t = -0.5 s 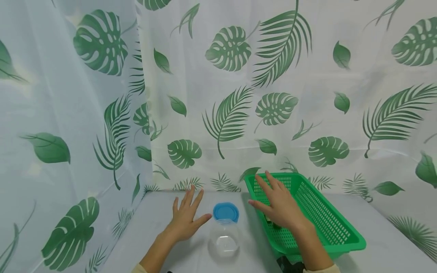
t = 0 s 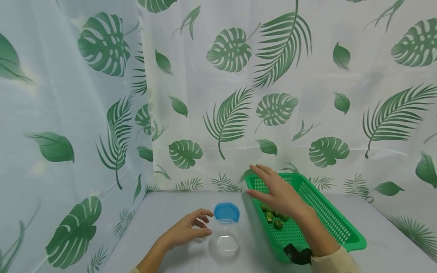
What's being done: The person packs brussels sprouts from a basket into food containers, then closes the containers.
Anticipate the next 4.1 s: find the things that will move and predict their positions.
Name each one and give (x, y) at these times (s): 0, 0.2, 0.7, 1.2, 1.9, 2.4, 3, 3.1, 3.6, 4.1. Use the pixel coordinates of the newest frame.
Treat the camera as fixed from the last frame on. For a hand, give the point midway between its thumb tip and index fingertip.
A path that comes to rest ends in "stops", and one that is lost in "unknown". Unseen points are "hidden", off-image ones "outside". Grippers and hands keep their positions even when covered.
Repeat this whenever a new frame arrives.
left hand: (220, 221) (222, 226) (223, 230) stops
right hand: (255, 178) (255, 171) (264, 162) (268, 173) (268, 191) (268, 198) (269, 205) (269, 206) (270, 209) (270, 211)

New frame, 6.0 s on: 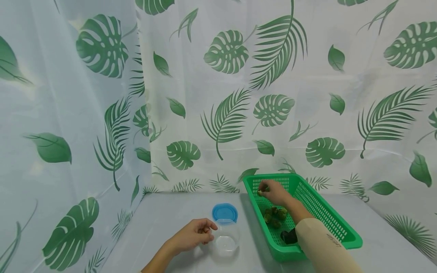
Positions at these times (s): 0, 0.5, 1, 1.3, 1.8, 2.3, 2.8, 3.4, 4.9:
small brussels sprout: (260, 193) (258, 175) (253, 170) (248, 171) (243, 184) (240, 191) (234, 199) (228, 211) (220, 230)
right hand: (266, 192) (265, 176) (261, 169) (257, 170) (252, 183) (248, 191) (243, 198) (235, 211) (227, 228)

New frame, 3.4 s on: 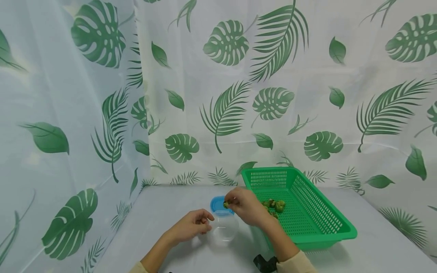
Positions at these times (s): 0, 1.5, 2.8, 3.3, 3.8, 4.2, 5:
small brussels sprout: (227, 204) (218, 223) (217, 228) stops
right hand: (234, 203) (225, 221) (224, 227) (223, 226) (225, 224) (226, 217) (231, 204)

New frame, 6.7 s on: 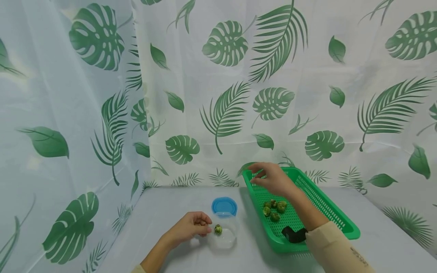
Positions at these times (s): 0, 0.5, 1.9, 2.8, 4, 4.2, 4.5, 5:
right hand: (257, 175) (264, 176) (277, 187) (283, 197) (286, 203) stops

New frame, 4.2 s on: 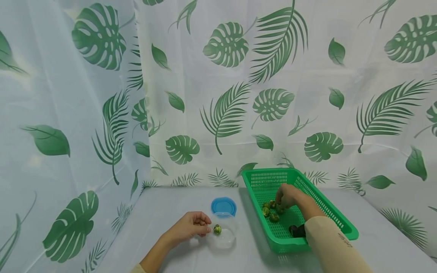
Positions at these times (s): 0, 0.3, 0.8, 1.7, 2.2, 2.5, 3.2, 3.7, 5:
larger brussels sprout: (280, 208) (280, 208) (279, 207) (271, 191) (264, 182) (259, 179) (251, 176) (247, 176) (238, 183)
right hand: (286, 203) (286, 204) (285, 205) (278, 188) (270, 179) (266, 177) (259, 175) (255, 174) (248, 181)

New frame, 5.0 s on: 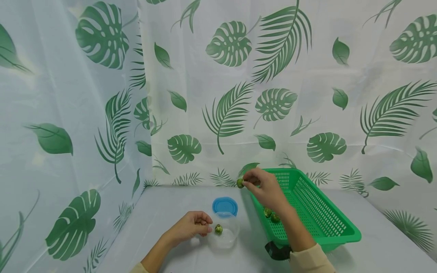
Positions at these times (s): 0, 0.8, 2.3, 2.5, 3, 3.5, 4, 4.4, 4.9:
larger brussels sprout: (240, 183) (234, 196) (222, 218) (221, 220) (219, 226) (218, 230) (217, 232) stops
right hand: (250, 182) (244, 194) (231, 214) (230, 216) (227, 222) (226, 226) (225, 230) stops

